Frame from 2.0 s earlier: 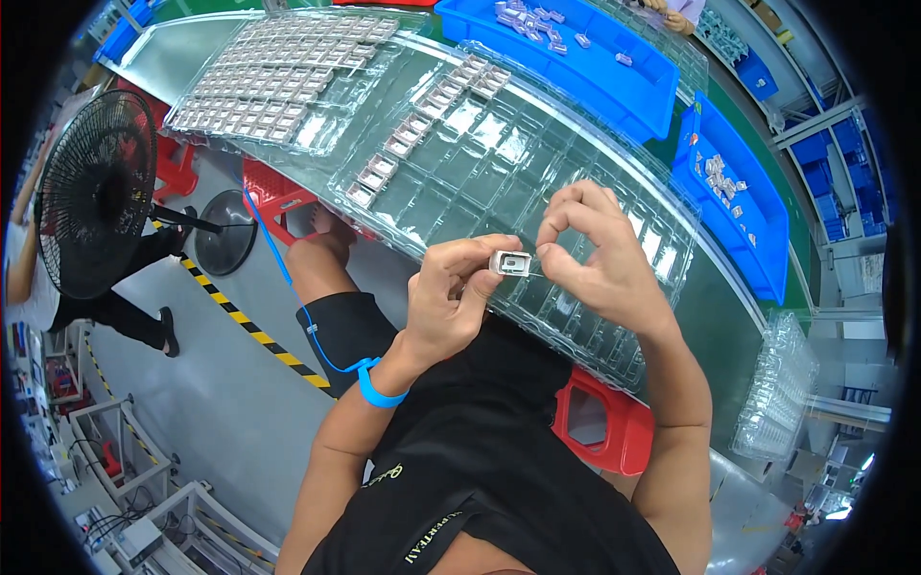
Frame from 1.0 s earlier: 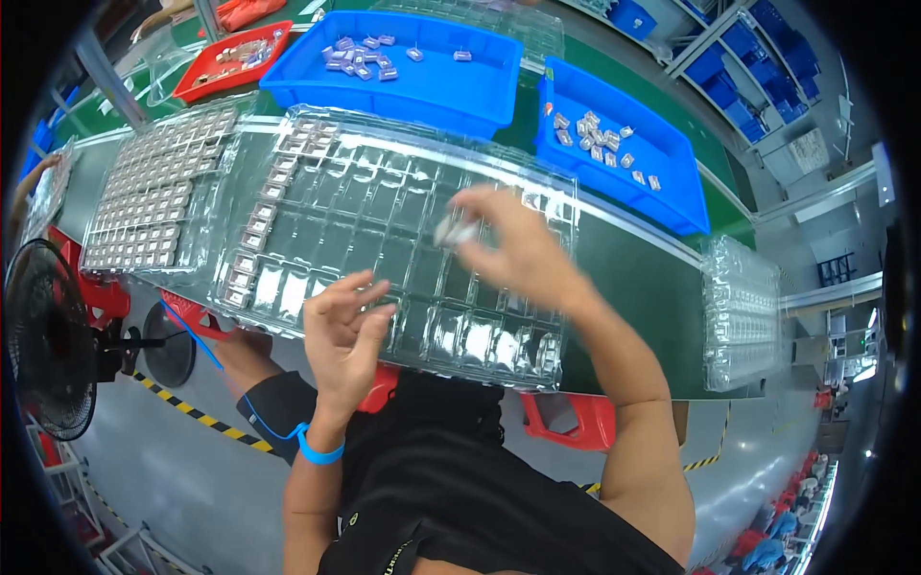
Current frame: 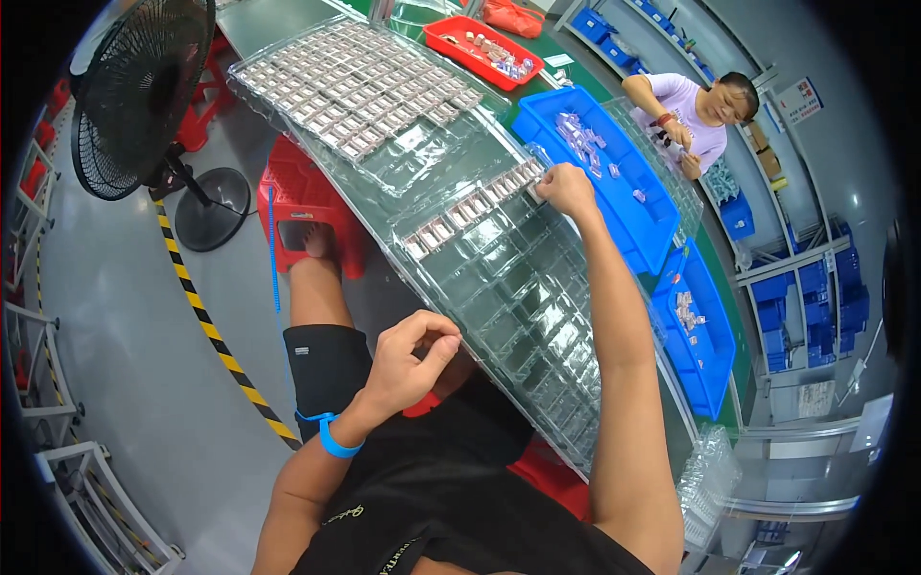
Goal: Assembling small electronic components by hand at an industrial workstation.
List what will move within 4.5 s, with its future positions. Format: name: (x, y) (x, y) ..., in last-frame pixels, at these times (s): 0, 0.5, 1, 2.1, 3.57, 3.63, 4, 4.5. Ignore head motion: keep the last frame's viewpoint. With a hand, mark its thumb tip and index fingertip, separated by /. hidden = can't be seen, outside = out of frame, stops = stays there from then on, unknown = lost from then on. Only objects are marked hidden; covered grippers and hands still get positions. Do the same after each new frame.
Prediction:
pair of small white component housings: (538, 191) (493, 315) (506, 345) (509, 344) (510, 332) (515, 332) stops
left hand: (453, 340)/(454, 331) (482, 294)/(505, 283) (492, 323)/(508, 315) (488, 327)/(504, 310) (497, 319)/(502, 298) (498, 319)/(503, 298) (501, 326)/(499, 293) (499, 329)/(504, 297)
right hand: (544, 189)/(548, 187) (511, 316)/(515, 312) (516, 325)/(516, 313) (529, 337)/(527, 328) (525, 345)/(529, 335) (531, 342)/(534, 332) (520, 362)/(528, 349) (533, 351)/(537, 342)

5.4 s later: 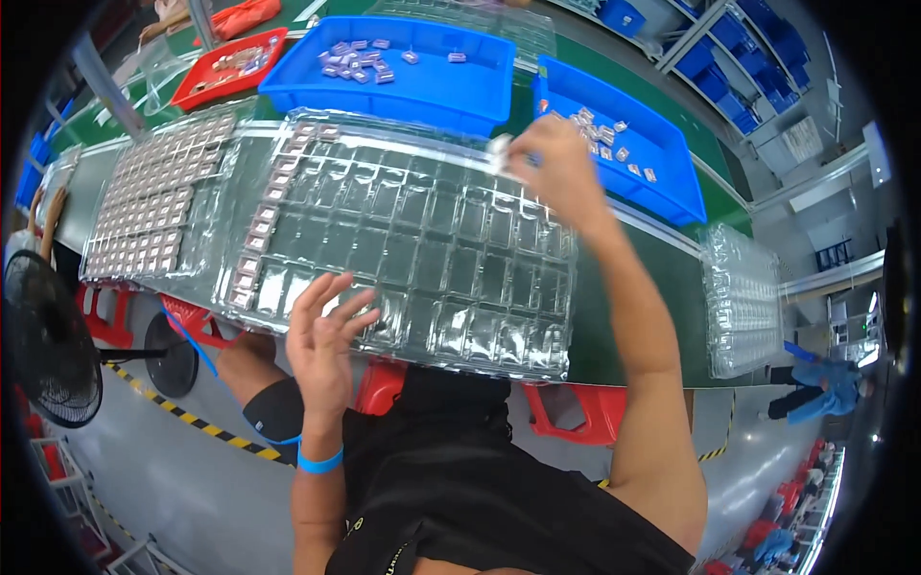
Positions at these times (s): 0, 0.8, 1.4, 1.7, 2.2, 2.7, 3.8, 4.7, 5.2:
small white component housing: (330, 132) (330, 132) (294, 261) (325, 301) (337, 312) (326, 311) hidden hidden hidden
pair of small white component housings: (302, 135) (302, 135) (302, 135) (302, 135) (302, 135) (302, 135) (302, 135) (302, 135) (324, 128)
left hand: (321, 314)/(324, 273) (341, 325)/(344, 298) (295, 295)/(290, 258) (320, 307)/(327, 269) (327, 320)/(332, 282) (338, 317)/(327, 288) (345, 306)/(334, 266) (292, 352)/(301, 335) (280, 355)/(288, 342)
right hand: (516, 168)/(520, 162) (353, 120)/(357, 118) (306, 256)/(312, 246) (331, 282)/(333, 265) (350, 301)/(355, 292) (337, 311)/(336, 302) (678, 127)/(693, 130) (327, 151)/(333, 142) (325, 121)/(331, 114)

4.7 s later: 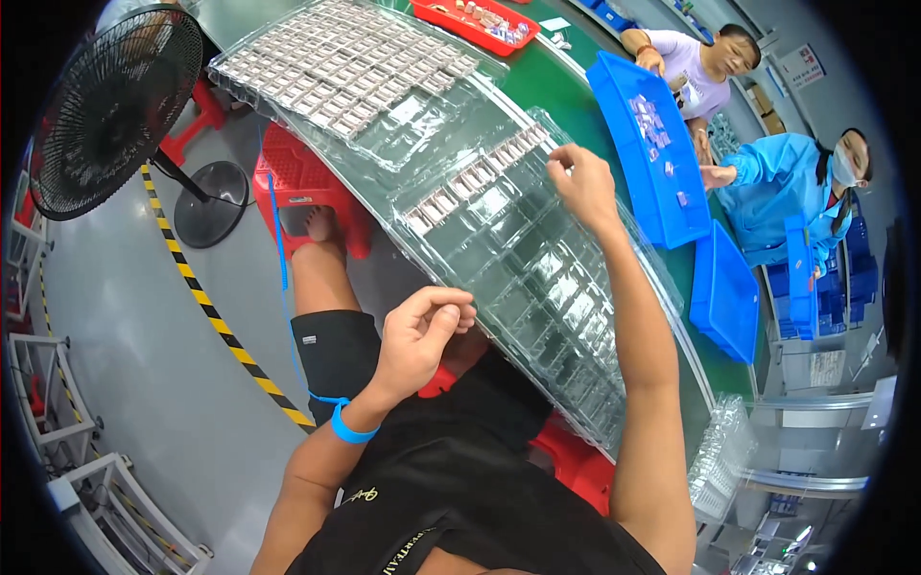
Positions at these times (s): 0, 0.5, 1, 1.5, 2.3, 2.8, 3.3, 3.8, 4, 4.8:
pair of small white component housings: (530, 137) (536, 135) (506, 270) (512, 299) (518, 304) (511, 301) (508, 302) (508, 301) (507, 300) (526, 325)
left hand: (453, 308)/(468, 298) (431, 301)/(444, 294) (475, 262)/(493, 235) (500, 289)/(517, 272) (499, 292)/(516, 272) (499, 292)/(510, 275) (500, 294)/(510, 277) (500, 293)/(508, 273) (501, 294)/(509, 278) (509, 318)/(527, 292)
right hand: (553, 164)/(556, 159) (542, 131)/(548, 129) (529, 271)/(531, 267) (536, 322)/(534, 310) (548, 317)/(546, 309) (540, 318)/(533, 307) (531, 316)/(527, 308) (534, 318)/(528, 308) (531, 319)/(523, 305) (558, 307)/(553, 295)

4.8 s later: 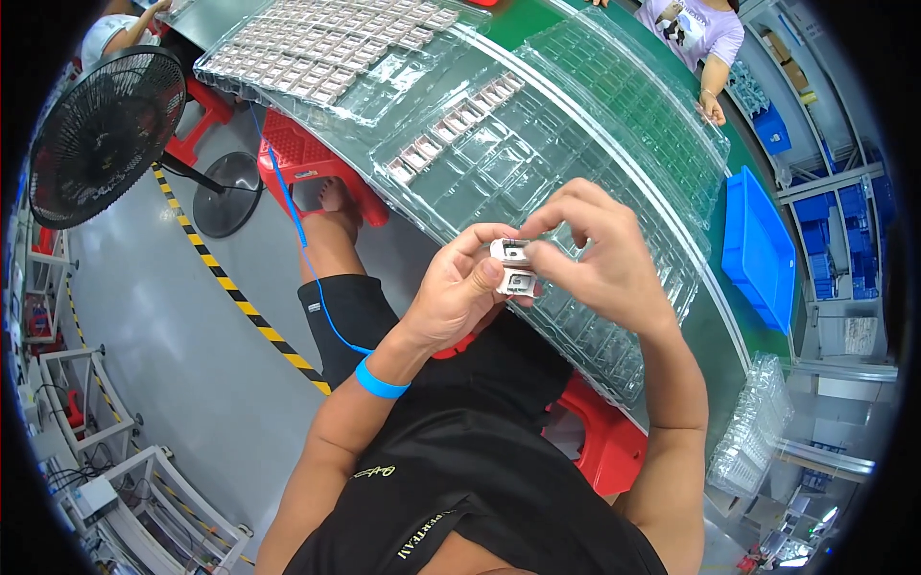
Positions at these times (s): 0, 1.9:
pair of small white component housings: (515, 267) (533, 263)
left hand: (491, 259)/(517, 233) (513, 256)/(535, 230)
right hand: (547, 244)/(541, 231) (605, 265)/(610, 252)

